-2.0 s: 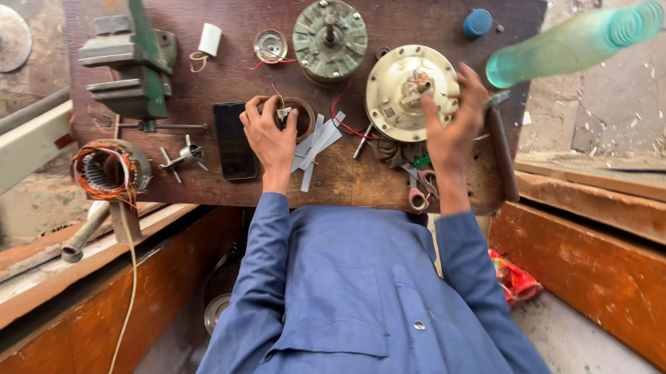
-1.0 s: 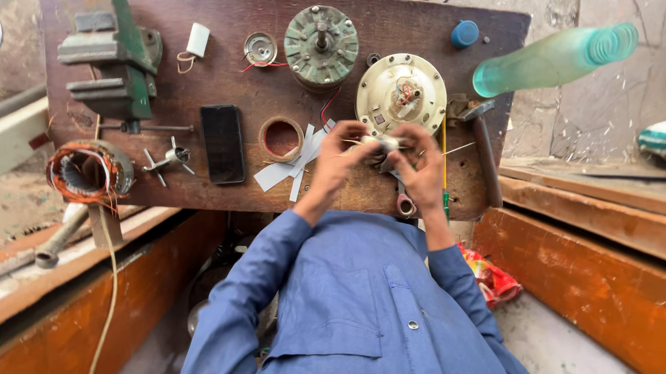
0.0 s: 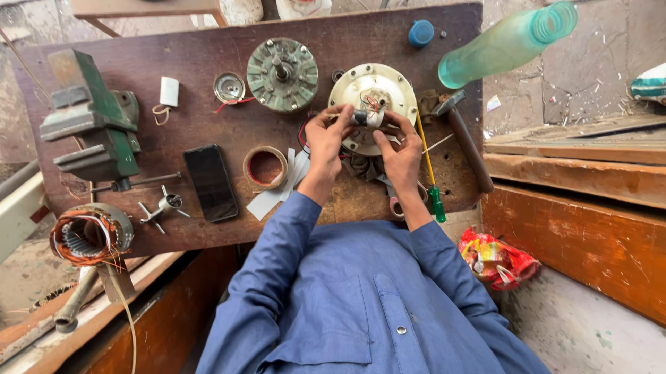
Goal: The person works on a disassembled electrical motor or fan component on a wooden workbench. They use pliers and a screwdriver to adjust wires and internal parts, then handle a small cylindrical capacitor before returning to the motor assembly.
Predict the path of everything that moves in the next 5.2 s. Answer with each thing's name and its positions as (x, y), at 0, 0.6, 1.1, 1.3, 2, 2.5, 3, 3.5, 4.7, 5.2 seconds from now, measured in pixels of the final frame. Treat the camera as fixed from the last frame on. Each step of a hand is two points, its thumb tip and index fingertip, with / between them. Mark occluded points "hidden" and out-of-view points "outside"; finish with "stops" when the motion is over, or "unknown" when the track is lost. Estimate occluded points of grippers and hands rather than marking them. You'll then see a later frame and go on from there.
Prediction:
small white capacitor with black end and wire leads: (366, 118) (369, 114) (387, 117) (389, 114) (386, 117) (394, 111) (395, 104) (394, 111) (387, 111) (388, 114)
left hand: (351, 109)/(351, 108) (350, 111)/(352, 110) (375, 120)/(371, 112) (380, 113)/(368, 109) (369, 112)/(358, 103) (374, 133)/(382, 92) (370, 128)/(386, 89) (375, 138)/(364, 120) (389, 130)/(376, 114) (387, 140)/(371, 97)
right hand: (375, 133)/(384, 112) (378, 133)/(390, 110) (385, 127)/(395, 105) (387, 127)/(396, 104) (381, 135)/(398, 93) (391, 129)/(405, 97) (397, 125)/(408, 91) (398, 127)/(413, 95) (399, 106)/(390, 94) (391, 101)/(390, 92)

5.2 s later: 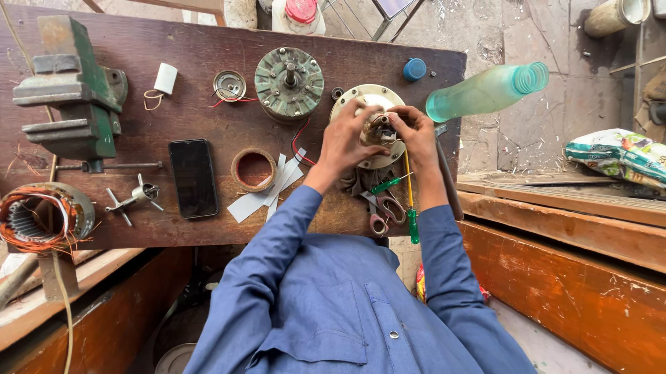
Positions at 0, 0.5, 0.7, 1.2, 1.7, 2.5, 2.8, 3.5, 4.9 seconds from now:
left hand: (385, 151)/(378, 110) (382, 145)/(381, 119) (386, 139)/(382, 116) (383, 142)/(383, 111) (388, 139)/(383, 108) (382, 136)/(378, 109) (384, 136)/(377, 97) (371, 145)/(365, 107) (386, 142)/(389, 135)
right hand: (391, 117)/(391, 110) (393, 112)/(404, 108) (392, 108)/(402, 107) (395, 107)/(401, 100) (396, 105)/(408, 95) (394, 103)/(394, 101) (398, 107)/(394, 101) (393, 151)/(399, 139) (387, 145)/(394, 137)

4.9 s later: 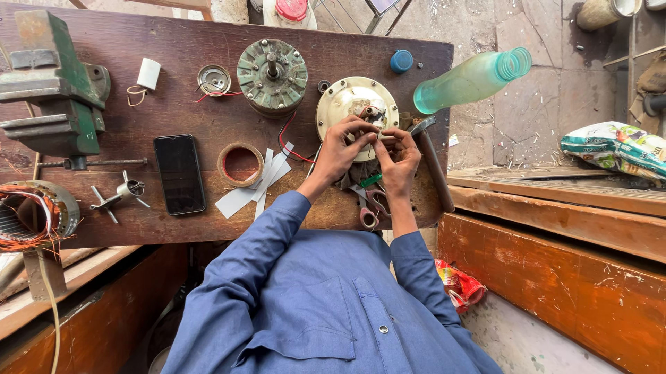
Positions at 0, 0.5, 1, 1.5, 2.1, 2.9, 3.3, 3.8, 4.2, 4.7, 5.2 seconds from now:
pink-handled scissors: (368, 201) (368, 201) (368, 201) (368, 201) (369, 204) (383, 231) (368, 201) stops
left hand: (373, 137)/(376, 129) (376, 137)/(376, 131) (375, 145)/(371, 137) (367, 139)/(368, 132) (369, 132)/(374, 126) (355, 131)/(359, 125) (359, 134)/(363, 130) (364, 135)/(366, 130) (364, 135)/(367, 131) (365, 137)/(366, 131) (359, 134)/(364, 128)
right hand: (375, 140)/(382, 132) (374, 141)/(380, 130) (389, 141)/(378, 132) (385, 145)/(384, 139) (370, 217)/(380, 200) (382, 263)/(384, 243) (356, 218)/(364, 211) (356, 216)/(363, 210) (356, 216)/(364, 212) (357, 210)/(363, 207) (353, 212)/(368, 206)

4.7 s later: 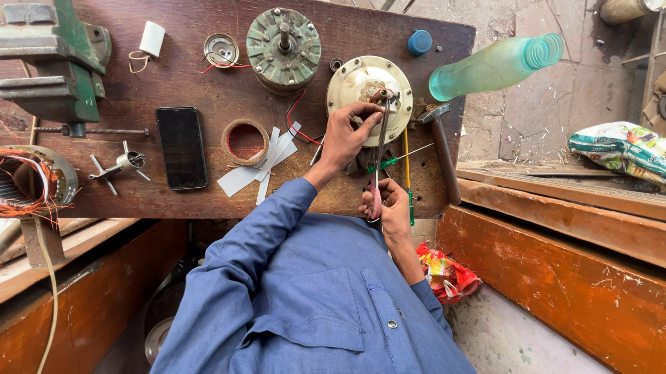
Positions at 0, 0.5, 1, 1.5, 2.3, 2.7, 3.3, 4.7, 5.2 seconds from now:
pink-handled scissors: (377, 177) (376, 181) (382, 173) (385, 172) (382, 174) (417, 179) (398, 179) (402, 187) (395, 179)
left hand: (379, 115)/(380, 110) (373, 112)/(378, 106) (373, 112)/(376, 106) (373, 112)/(376, 105) (374, 112)/(376, 108) (367, 108)/(373, 104) (373, 103)/(375, 104) (393, 130)/(398, 121) (395, 135)/(397, 129)
right hand: (365, 192)/(370, 190) (360, 194)/(376, 189) (364, 192)/(381, 190) (369, 187)/(382, 190) (362, 190)/(380, 189) (418, 183)/(406, 176) (377, 204)/(387, 197) (390, 214)/(387, 204) (390, 203)/(385, 192)

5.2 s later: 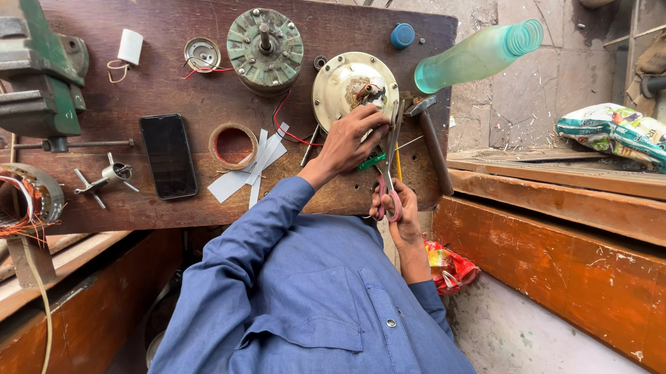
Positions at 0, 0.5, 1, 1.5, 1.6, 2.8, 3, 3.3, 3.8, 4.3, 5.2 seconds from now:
pink-handled scissors: (388, 173) (384, 176) (385, 172) (391, 173) (400, 162) (409, 138) (410, 139) (410, 139) (405, 172) (394, 183) (394, 183)
left hand: (385, 130)/(386, 124) (385, 132)/(384, 126) (383, 131)/(384, 124) (382, 134)/(387, 110) (392, 134)/(398, 118) (401, 123)/(407, 112) (404, 122)/(408, 109) (402, 117)/(407, 102) (386, 132)/(386, 123) stops
right hand: (384, 198)/(379, 187) (376, 197)/(375, 190) (381, 196)/(378, 189) (387, 188)/(383, 175) (398, 175)/(393, 171) (387, 162)/(391, 157) (391, 162)/(394, 156) (373, 154)/(375, 147) (392, 194)/(399, 189) (374, 201)/(392, 200) (377, 205)/(389, 202)

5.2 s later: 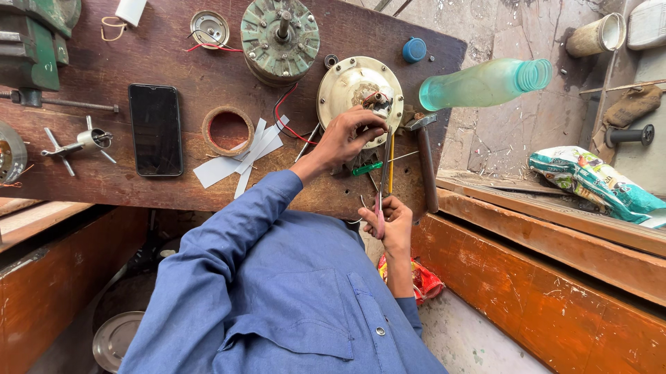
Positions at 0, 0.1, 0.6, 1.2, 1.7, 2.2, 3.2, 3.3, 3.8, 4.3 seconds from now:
pink-handled scissors: (381, 190) (379, 192) (399, 190) (382, 200) (378, 199) stops
left hand: (381, 135)/(385, 127) (380, 133)/(384, 127) (353, 146)/(360, 137) (382, 138)/(387, 132) (380, 139)/(386, 129) (385, 138)/(385, 131) (382, 138)/(382, 117) (383, 137)/(382, 117) (382, 135)/(382, 114) (381, 142)/(380, 117)
right hand: (361, 210)/(372, 208) (365, 212)/(370, 207) (384, 207)/(384, 206) (364, 217)/(372, 215) (358, 217)/(368, 215) (354, 214)/(366, 214) stops

